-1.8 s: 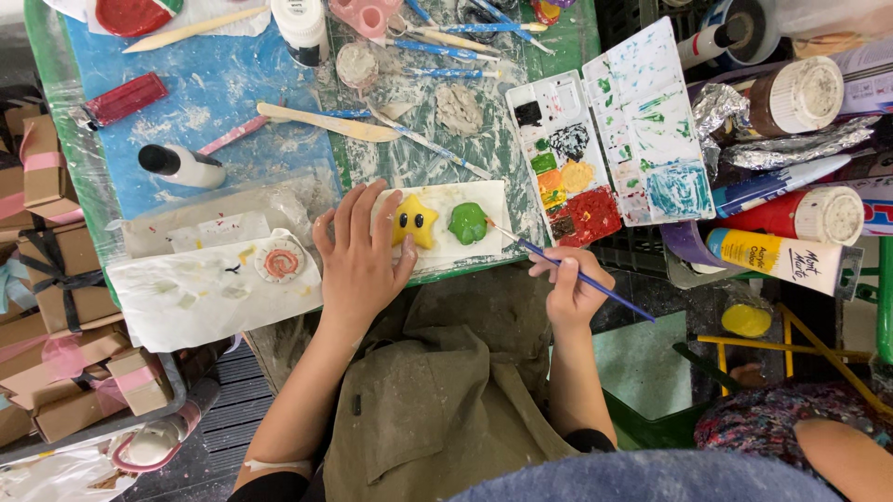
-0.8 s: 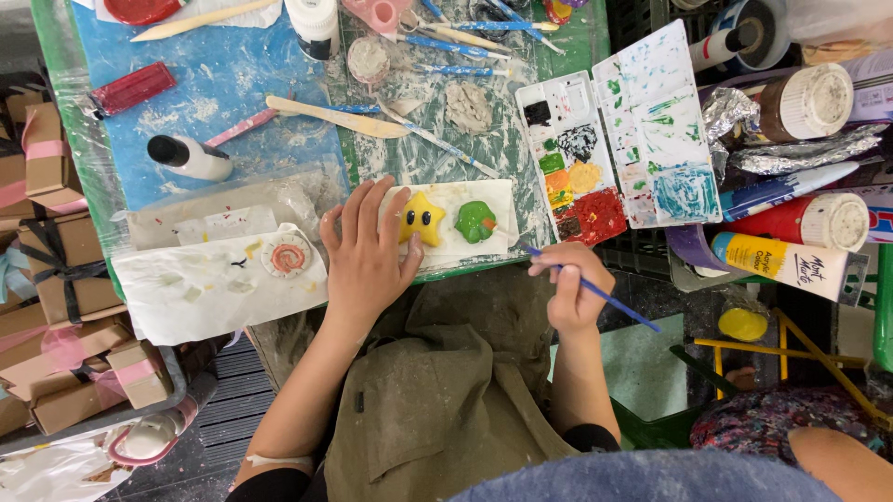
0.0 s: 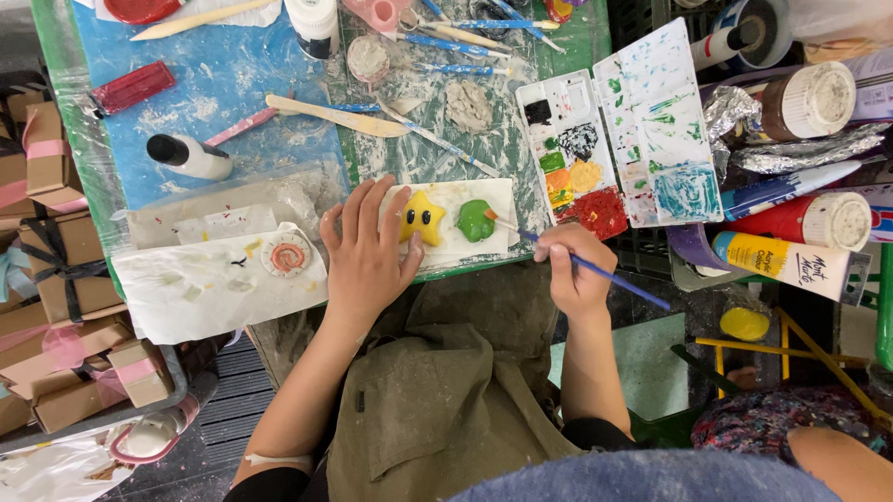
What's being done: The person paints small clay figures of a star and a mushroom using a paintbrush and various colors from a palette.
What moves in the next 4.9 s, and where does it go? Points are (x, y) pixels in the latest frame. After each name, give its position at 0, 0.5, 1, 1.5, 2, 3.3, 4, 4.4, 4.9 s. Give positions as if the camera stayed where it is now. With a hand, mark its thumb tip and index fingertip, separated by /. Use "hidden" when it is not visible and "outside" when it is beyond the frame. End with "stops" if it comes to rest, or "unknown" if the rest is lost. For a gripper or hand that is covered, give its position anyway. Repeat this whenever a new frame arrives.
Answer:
blue-handled paintbrush: (576, 259) (587, 269) (571, 297) (592, 280) (574, 283) (523, 325) (519, 323) (548, 307) (526, 285)
right hand: (556, 242)/(546, 245) (563, 249)/(547, 252) (543, 275)/(536, 274) (574, 263)/(558, 264) (564, 264)/(551, 263) (501, 307)/(497, 298) (489, 306)/(491, 292) (519, 283)/(515, 275) (503, 264)/(500, 261)

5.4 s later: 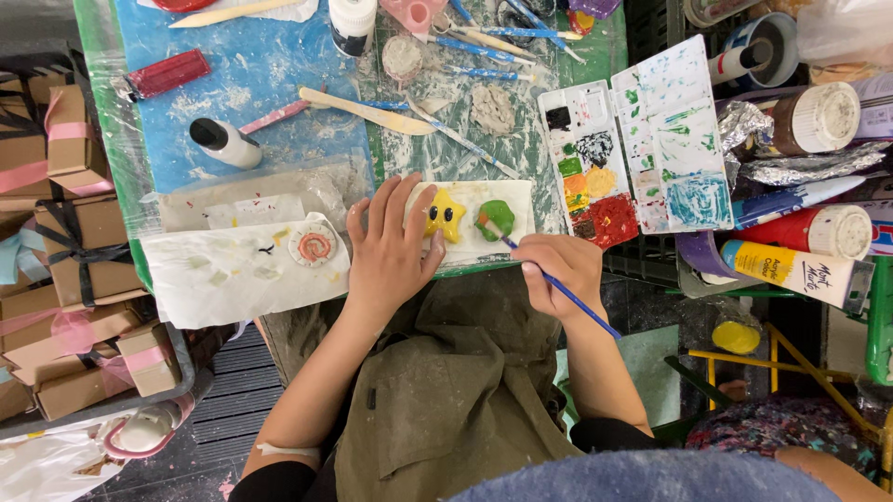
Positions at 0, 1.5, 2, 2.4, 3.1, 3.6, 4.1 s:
blue-handled paintbrush: (548, 276) (598, 178) (606, 240) (609, 240) (540, 287) (558, 297) (595, 245)
right hand: (522, 254)/(521, 253) (584, 166)/(573, 184) (601, 223)/(584, 232) (601, 224)/(582, 231) (516, 261)/(512, 261) (528, 269)/(524, 272) (580, 233)/(561, 239)

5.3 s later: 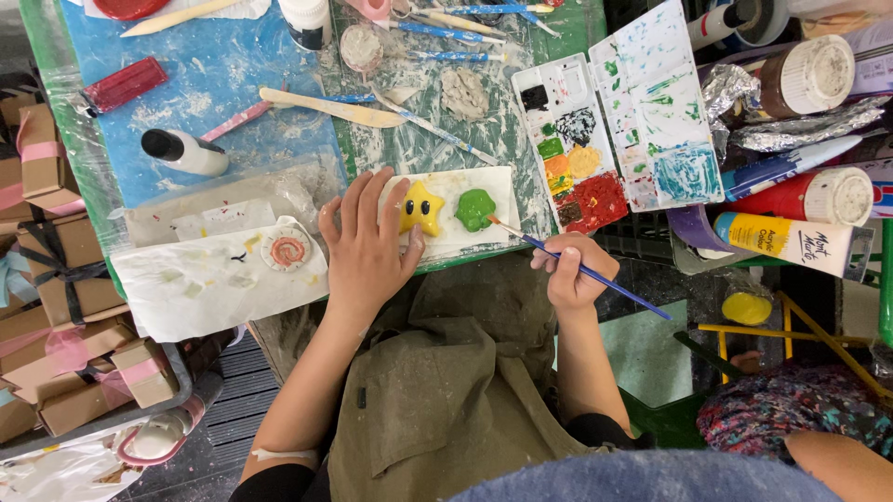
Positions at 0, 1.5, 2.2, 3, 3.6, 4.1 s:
blue-handled paintbrush: (579, 268) (563, 287) (577, 262) (565, 271) (529, 279) (547, 283)
right hand: (571, 246)/(552, 247) (562, 259)/(542, 265) (556, 240)/(549, 245) (542, 242)/(532, 251) (481, 265)/(498, 255) (505, 261)/(513, 255)

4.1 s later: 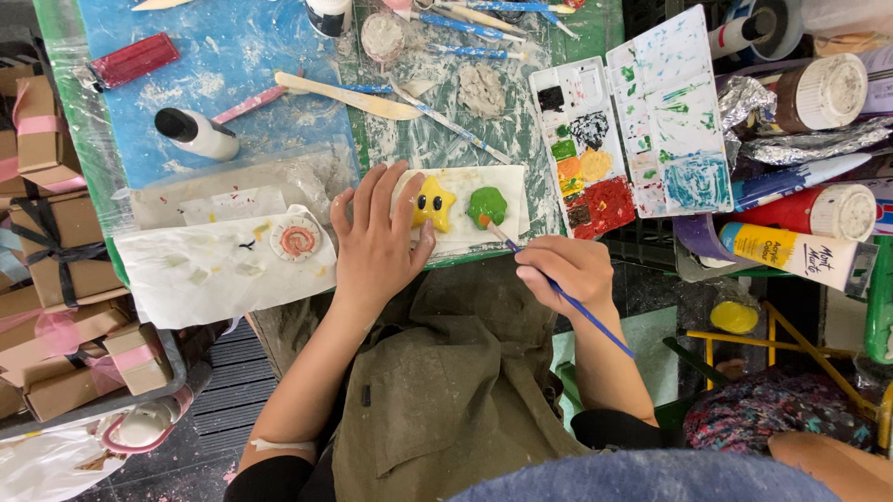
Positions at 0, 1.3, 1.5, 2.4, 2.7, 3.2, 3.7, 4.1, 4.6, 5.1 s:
blue-handled paintbrush: (557, 286) (585, 265) (573, 283) (583, 249) (609, 252) (593, 226) (408, 238) (363, 264) (340, 202) (595, 223)
left hand: (422, 222)/(414, 178) (423, 222)/(414, 176) (423, 220)/(414, 175) (424, 221)/(413, 176) (423, 220)/(414, 176) (429, 240)/(430, 212) (276, 260)/(247, 240) (282, 278)/(235, 245) (257, 284)/(204, 253) (393, 261)/(371, 236)
right hand: (516, 262)/(524, 256) (595, 248)/(553, 240) (586, 266)/(542, 258) (586, 220)/(550, 226) (637, 228)/(580, 237) (597, 206)/(576, 218) (368, 242)/(367, 232) (322, 265)/(325, 259) (291, 222)/(303, 225) (566, 207)/(564, 203)

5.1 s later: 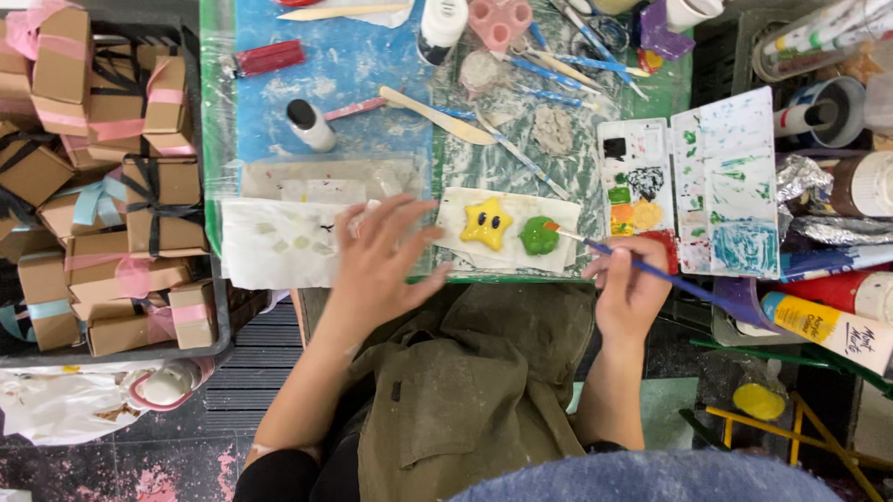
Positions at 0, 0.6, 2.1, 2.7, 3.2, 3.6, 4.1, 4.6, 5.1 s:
blue-handled paintbrush: (642, 268) (628, 294) (705, 199) (718, 206) (638, 276) (646, 287) (631, 306) (611, 319) (623, 317)
left hand: (447, 263)/(435, 235) (493, 258)/(482, 211) stops
right hand: (616, 248)/(615, 244) (592, 268)/(585, 269) (698, 181)/(696, 174) (701, 181)/(700, 179) (618, 256)/(620, 256) (625, 265)/(619, 265) (608, 282)/(601, 277) (595, 286)/(589, 283) (593, 289)/(586, 287)

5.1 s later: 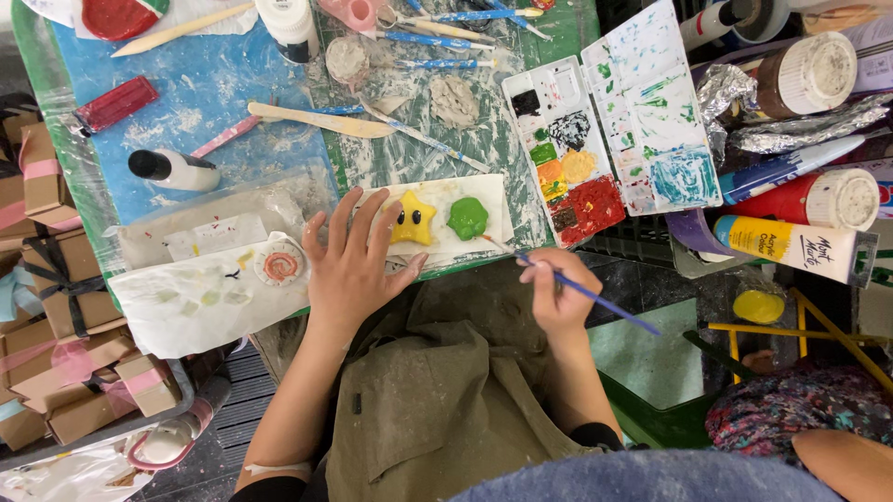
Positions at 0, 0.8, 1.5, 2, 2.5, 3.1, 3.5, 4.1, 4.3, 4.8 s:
blue-handled paintbrush: (571, 283) (559, 294) (559, 262) (529, 281) (546, 241) (517, 120) (537, 122) (586, 161) (582, 221) (574, 256)
right hand: (535, 261)/(528, 260) (526, 263)/(521, 264) (524, 235)/(521, 237) (480, 255)/(487, 255) (489, 220)/(495, 224) (491, 123)/(490, 154) (514, 120)/(507, 151) (556, 154)/(543, 179) (559, 205)/(543, 214) (550, 241)/(535, 238)

